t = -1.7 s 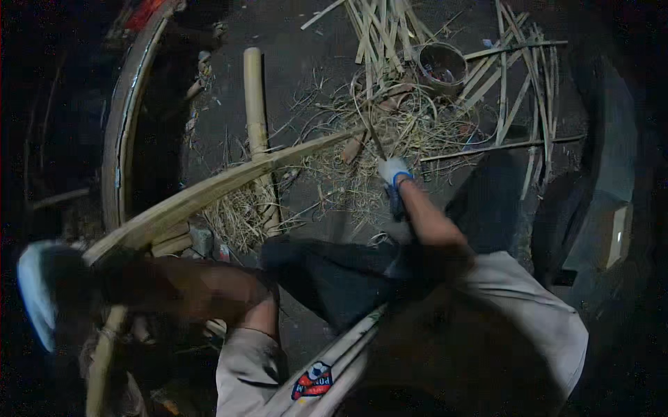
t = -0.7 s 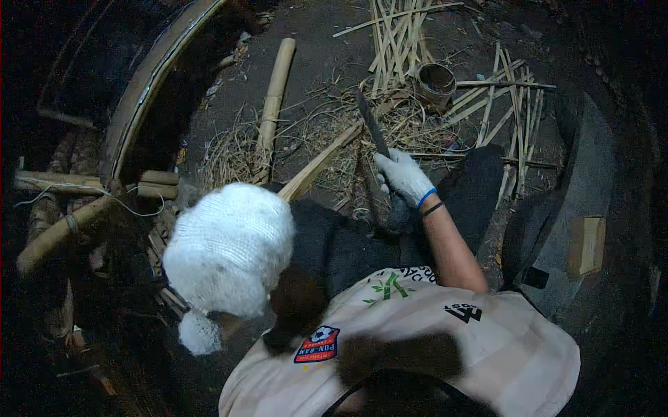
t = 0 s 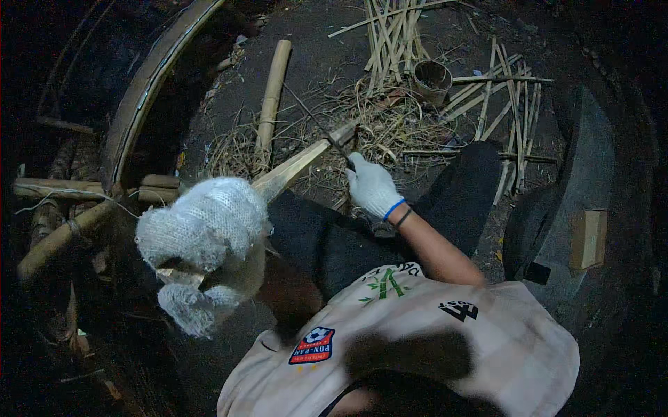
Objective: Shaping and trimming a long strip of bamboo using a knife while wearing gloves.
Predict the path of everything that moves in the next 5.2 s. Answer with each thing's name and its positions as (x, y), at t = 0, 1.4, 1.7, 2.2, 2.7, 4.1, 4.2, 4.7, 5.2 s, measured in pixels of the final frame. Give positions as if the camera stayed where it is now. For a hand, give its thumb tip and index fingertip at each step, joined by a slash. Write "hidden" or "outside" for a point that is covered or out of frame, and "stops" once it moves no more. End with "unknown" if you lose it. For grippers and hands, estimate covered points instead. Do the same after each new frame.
long bamboo strip: (287, 172) (289, 161) (277, 165) (275, 166) (271, 171) (268, 168) stops
long knife with dark handle: (336, 145) (337, 137) (335, 137) (330, 130) (332, 136) (344, 128) (340, 132) stops
left hand: (161, 314)/(197, 254) (143, 263)/(143, 252) (134, 255)/(134, 250) (122, 251)/(122, 250) (111, 253)/(112, 255) (110, 226)/(107, 234) (110, 223)/(107, 231) (111, 213)/(109, 222) (115, 208)/(113, 219)
right hand: (350, 169)/(356, 166) (344, 156)/(350, 159) (344, 146)/(351, 151) (339, 142)/(345, 151) (343, 144)/(350, 150) (349, 144)/(355, 152) (344, 144)/(350, 152) (353, 145)/(357, 151) (347, 143)/(351, 148)

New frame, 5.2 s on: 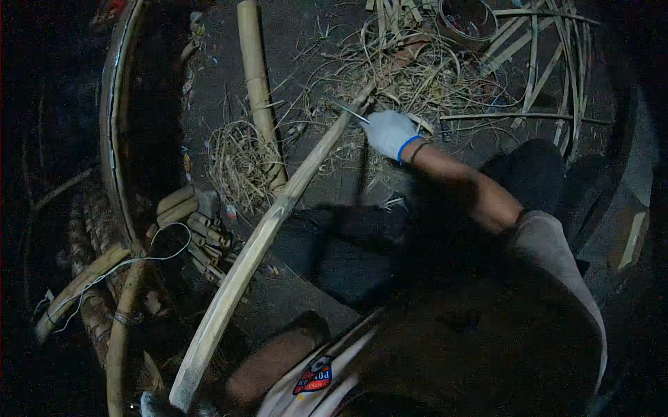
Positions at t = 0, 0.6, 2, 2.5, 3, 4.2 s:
long bamboo strip: (273, 219) (272, 216) (258, 306) (299, 416) (288, 402) outside
long knife with dark handle: (356, 115) (372, 105) (371, 140) (327, 261) (325, 260) (305, 288)
left hand: (169, 376)/(171, 375) (164, 370)/(167, 369) outside outside outside outside
right hand: (371, 129)/(378, 132) (384, 117)/(393, 119) (391, 168)/(397, 168) (359, 278)/(363, 266) (365, 282)/(365, 267) (355, 302)/(367, 290)

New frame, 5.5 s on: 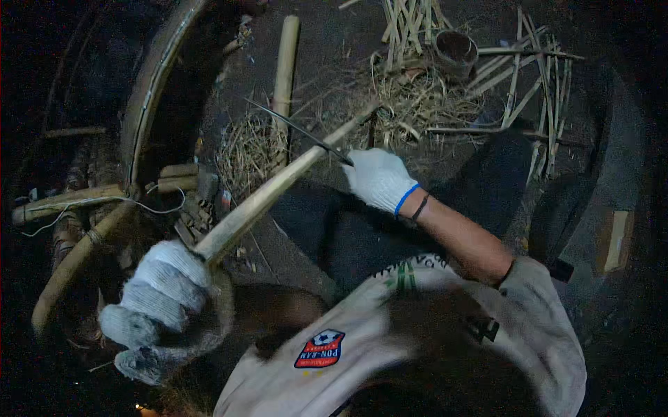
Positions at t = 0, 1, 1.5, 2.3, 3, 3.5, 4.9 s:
long bamboo strip: (284, 179) (279, 138) (270, 137) (273, 137) (270, 139) (262, 131) (272, 141)
long knife with dark handle: (324, 145) (327, 134) (317, 141) (346, 117) (369, 123) (345, 114) (318, 142)
left hand: (125, 368)/(150, 332) (75, 307)/(101, 298) (66, 289)/(91, 281) (67, 257)/(88, 256) (56, 236)/(77, 236) (52, 253)/(72, 247) (76, 271)/(90, 269)
right hand: (346, 165)/(355, 166) (334, 152)/(343, 157) (332, 148)/(341, 156) (354, 132)/(361, 140) (375, 134)/(381, 138) (355, 133)/(361, 139) (332, 150)/(341, 156)

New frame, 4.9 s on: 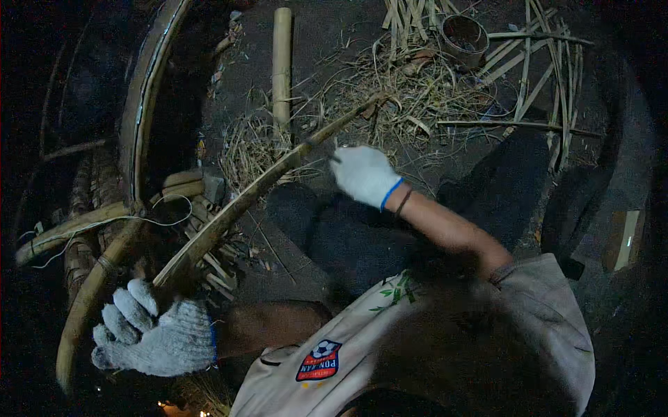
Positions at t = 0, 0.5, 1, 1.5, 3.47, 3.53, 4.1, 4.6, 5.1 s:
long knife with dark handle: (322, 152) (342, 124) (356, 121) (401, 123) (358, 132) (388, 123) (323, 148) (317, 149) (320, 157)
left hand: (104, 342)/(116, 339) (109, 326)/(116, 322) (116, 286)/(107, 289) (91, 306)/(102, 308) (113, 363)/(119, 341) (108, 350)/(115, 331) (97, 320)/(110, 317) (104, 294)/(120, 306) (102, 302)/(112, 312)
right hand: (337, 161)/(348, 164) (351, 138)/(360, 149) (369, 138)/(373, 140) (397, 138)/(402, 140) (374, 141)/(380, 143) (392, 134)/(398, 138) (339, 162)/(348, 164) (348, 156)/(355, 156) (336, 167)/(345, 166)

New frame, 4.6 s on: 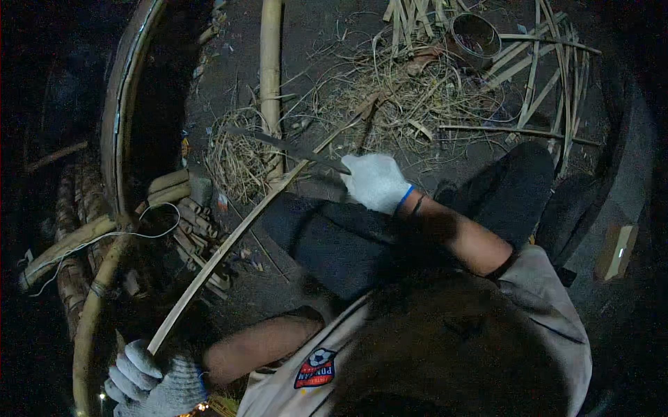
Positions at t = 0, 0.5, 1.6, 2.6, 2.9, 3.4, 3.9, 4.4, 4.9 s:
long bamboo strip: (263, 204) (272, 202) (270, 196) (266, 198) (265, 195) (258, 237) (270, 320) (320, 174) (343, 156)
long knife with dark handle: (318, 160) (321, 170) (406, 130) (364, 132) (379, 136) (388, 148) (481, 113) (470, 72) (518, 79)
left hand: (115, 363)/(133, 370) (112, 364)/(124, 369) (114, 385)/(126, 381) (131, 345)/(124, 346) (116, 357)/(113, 351) outside/(157, 410) outside (182, 292)/(178, 285) (197, 261)/(198, 253)
right hand: (353, 169)/(360, 167) (340, 182)/(348, 180) (410, 144)/(415, 147) (365, 145)/(372, 151) (372, 149)/(381, 151) (389, 172)/(398, 183) (469, 125)/(469, 140) (467, 61)/(451, 78) (488, 68)/(486, 70)

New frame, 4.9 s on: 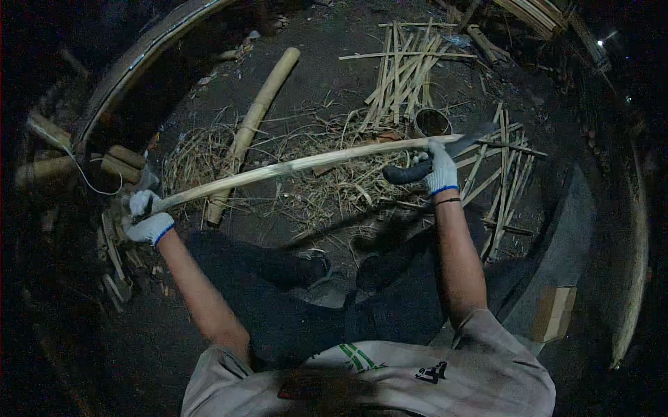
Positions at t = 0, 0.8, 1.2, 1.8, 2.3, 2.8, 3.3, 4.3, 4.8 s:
long bamboo strip: (297, 165) (315, 167) (312, 167) (294, 169) (257, 173) (214, 149) (269, 89) (311, 60) (300, 68)
long knife with dark handle: (454, 149) (448, 142) (440, 143) (426, 158) (415, 163) (411, 159) (388, 137) (346, 51) (340, 87)
left hand: (122, 216)/(127, 207) (126, 212)/(138, 198) (129, 212)/(143, 203) (131, 208)/(147, 186) (54, 263)/(73, 252) unknown
right hand: (431, 138)/(429, 141) (429, 138)/(423, 146) (424, 140)/(421, 146) (423, 146)/(418, 145) (408, 156)/(404, 156) (402, 158)/(402, 164) (394, 160)/(392, 166) (347, 79)/(354, 85) (342, 99)/(352, 102)

